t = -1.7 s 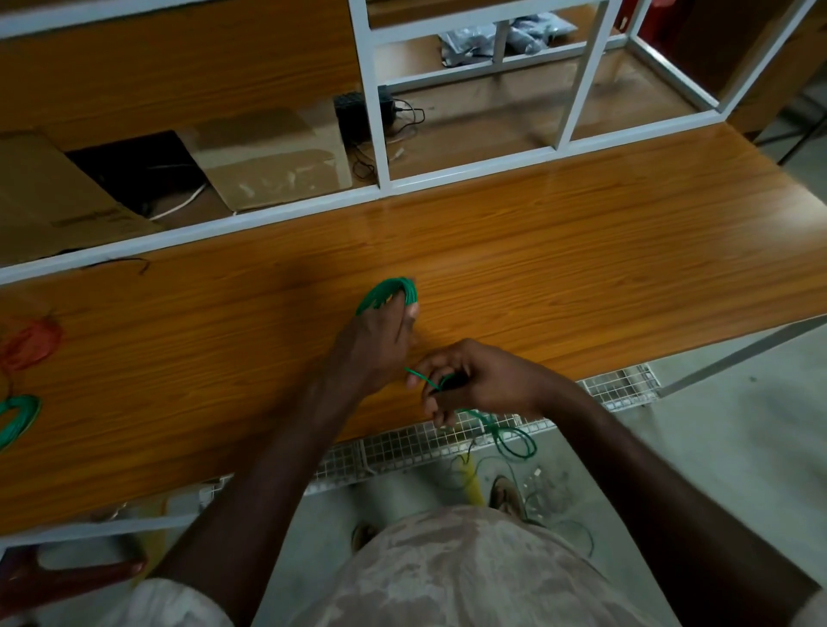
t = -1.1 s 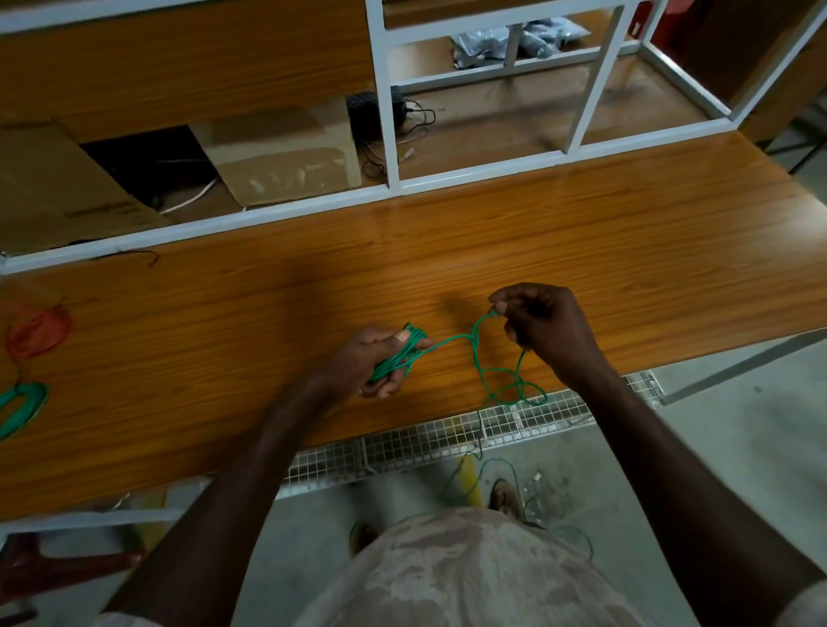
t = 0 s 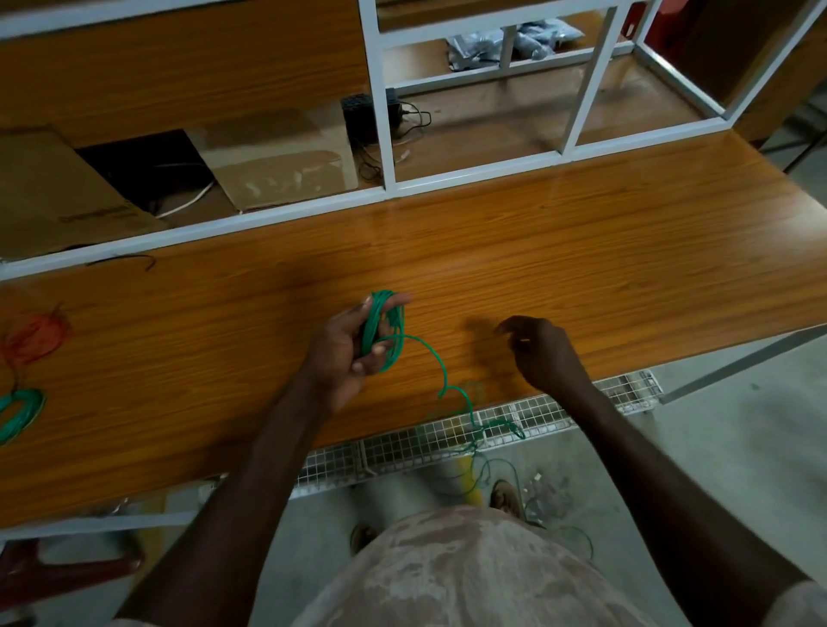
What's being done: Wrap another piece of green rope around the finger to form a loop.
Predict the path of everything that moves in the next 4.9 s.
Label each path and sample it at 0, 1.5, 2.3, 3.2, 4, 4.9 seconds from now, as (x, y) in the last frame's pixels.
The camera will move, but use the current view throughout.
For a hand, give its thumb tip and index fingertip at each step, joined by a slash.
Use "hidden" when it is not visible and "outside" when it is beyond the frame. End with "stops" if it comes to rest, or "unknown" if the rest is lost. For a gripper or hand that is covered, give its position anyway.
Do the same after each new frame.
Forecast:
green rope coil with a long loose end: (382, 326) (395, 285) (398, 285) (363, 305) (371, 292) (363, 320)
left hand: (370, 299)/(404, 302) (371, 255)/(408, 247) (420, 293)/(415, 303) (400, 326)/(377, 288) (407, 299)/(390, 274) (388, 303)/(384, 322)
right hand: (521, 342)/(499, 338) (426, 370)/(408, 321) (463, 353)/(439, 339) (498, 323)/(498, 326) (439, 328)/(431, 326) (474, 291)/(469, 294)

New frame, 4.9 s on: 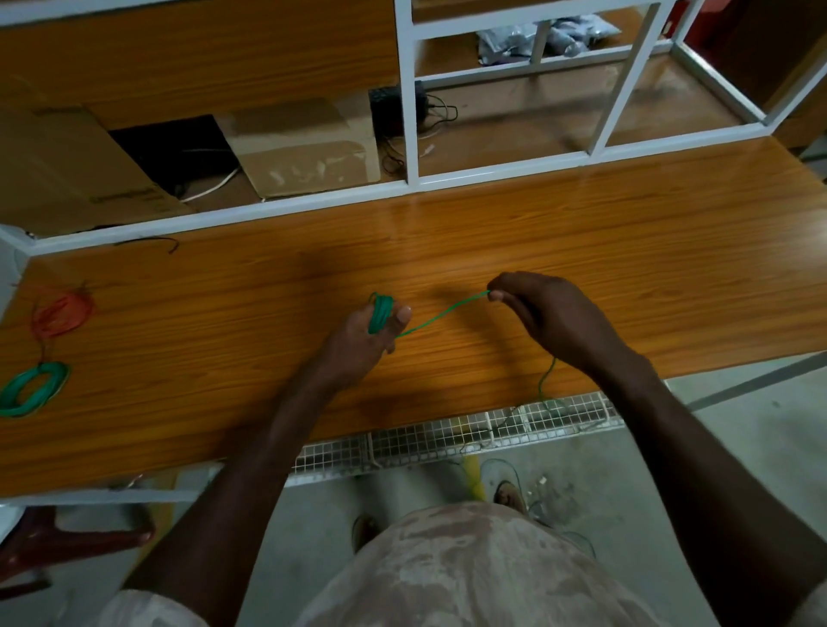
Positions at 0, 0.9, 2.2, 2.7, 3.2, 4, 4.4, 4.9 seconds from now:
green rope coil with a long loose end: (381, 314) (394, 287) (432, 317) (398, 295) (403, 309) (405, 297) (415, 291) (368, 259)
left hand: (408, 299)/(401, 317) (353, 250)/(408, 255) (382, 263)/(480, 296) (341, 244)/(438, 267) (386, 276)/(425, 276) (384, 261)/(422, 261) (384, 250)/(448, 249) (400, 268)/(402, 280)
right hand: (495, 291)/(490, 294) (440, 384)/(421, 373) (472, 305)/(473, 312) (506, 308)/(490, 304) (545, 283)/(538, 310) (450, 338)/(447, 335) (464, 299)/(452, 295) (451, 344)/(444, 361)

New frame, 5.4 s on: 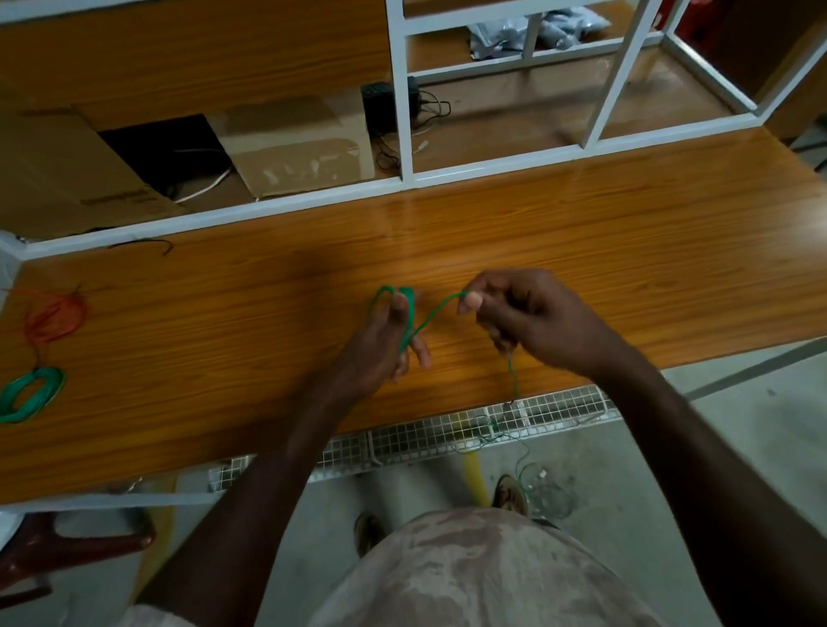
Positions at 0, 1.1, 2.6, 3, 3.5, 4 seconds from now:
green rope coil with a long loose end: (406, 310) (363, 266) (391, 257) (465, 350) (425, 300) (430, 265)
left hand: (402, 290)/(424, 314) (388, 264)/(405, 263) (422, 268)/(428, 258) (459, 320)/(491, 345) (398, 262)/(457, 268) (480, 285)/(466, 284)
right hand: (474, 301)/(468, 315) (464, 365)/(455, 368) (474, 403)/(445, 393) (527, 272)/(520, 284) (487, 319)/(479, 325) (470, 388)/(455, 388)

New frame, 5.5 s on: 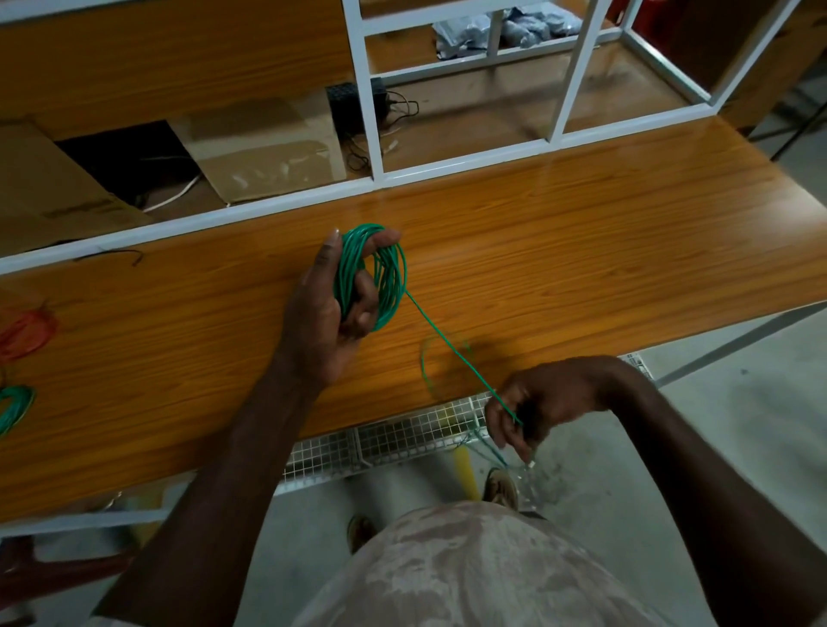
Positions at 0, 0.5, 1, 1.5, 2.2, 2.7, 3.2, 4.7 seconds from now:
green rope coil with a long loose end: (370, 273) (388, 286) (379, 270) (377, 261) (391, 334) (362, 318) (358, 305) (392, 316)
left hand: (335, 236)/(395, 239) (362, 248)/(417, 256) (344, 231)/(402, 236) (398, 269)/(405, 271) (419, 361)/(423, 330) (391, 342)/(393, 310) (386, 322)/(387, 297) (417, 330)/(419, 307)
right hand: (532, 440)/(503, 441) (510, 339)/(482, 279) (410, 360)/(408, 365) (417, 370)/(401, 382) (497, 356)/(482, 355) (549, 335)/(524, 333) (528, 395)/(526, 405) (486, 368)/(466, 326)

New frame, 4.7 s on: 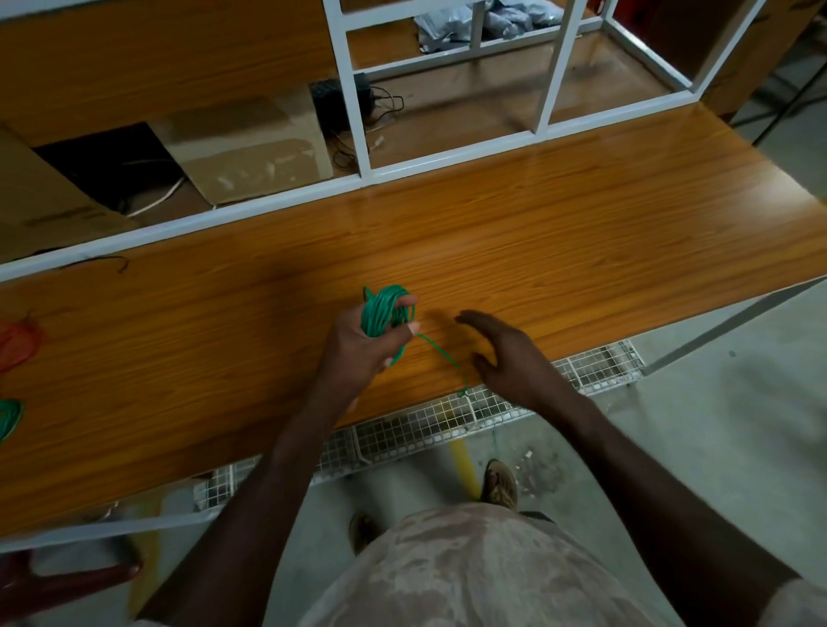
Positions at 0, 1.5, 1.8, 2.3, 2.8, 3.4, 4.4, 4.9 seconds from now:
green rope coil with a long loose end: (385, 313) (369, 274) (345, 246) (398, 327) (414, 332) (398, 272) (335, 308) (334, 297)
left hand: (411, 326)/(411, 303) (325, 234)/(383, 228) (368, 251)/(386, 234) (415, 334)/(423, 333) (395, 296)/(451, 316) (450, 296)/(434, 282) (367, 325)/(351, 301) (363, 307)/(350, 282)
right hand: (480, 361)/(459, 319) (438, 351)/(417, 330) (436, 381)/(411, 374) (512, 261)/(520, 277) (472, 289)/(481, 308) (437, 390)/(427, 385) (622, 318)/(602, 298) (594, 338)/(583, 317)

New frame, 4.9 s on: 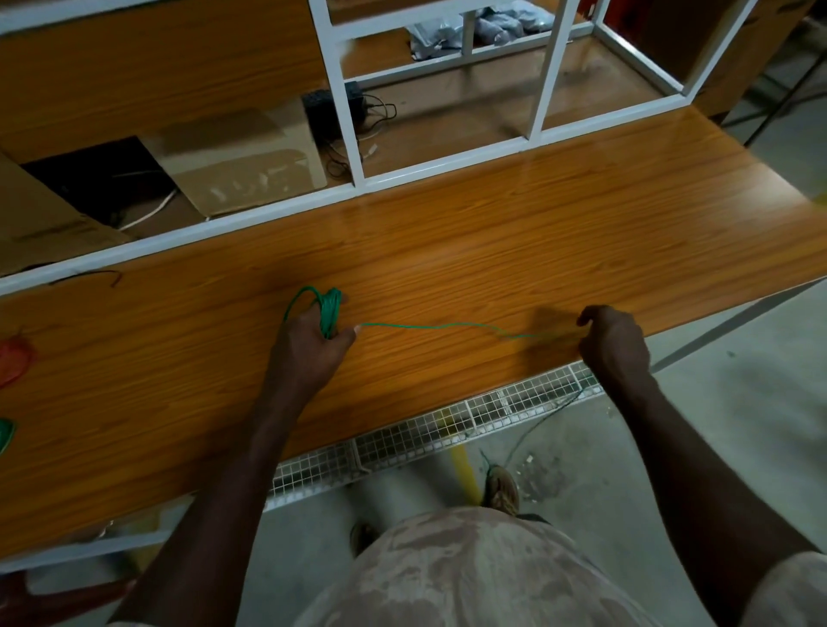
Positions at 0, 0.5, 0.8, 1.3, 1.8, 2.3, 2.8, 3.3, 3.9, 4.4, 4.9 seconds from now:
green rope coil with a long loose end: (328, 310) (384, 290) (360, 314) (422, 338) (385, 299) (407, 325) (412, 322) (358, 273) (409, 339) (399, 310) (362, 261)
left hand: (357, 321)/(344, 295) (414, 305)/(408, 275) (393, 324)/(383, 312) (395, 297)/(463, 314) (366, 252)/(395, 244) (422, 321)/(424, 361) (364, 286)/(446, 292) (340, 244)/(358, 219) (401, 310)/(430, 346) (336, 264)/(436, 275) (304, 213)/(359, 204)
right hand: (592, 346)/(580, 325) (408, 362)/(407, 342) (473, 328)/(468, 348) (481, 315)/(478, 333) (420, 369)/(407, 374) (473, 298)/(476, 317) (457, 291)/(458, 309) (420, 376)/(395, 361) (498, 259)/(487, 281) (478, 279)/(473, 298) (432, 372)/(406, 361)

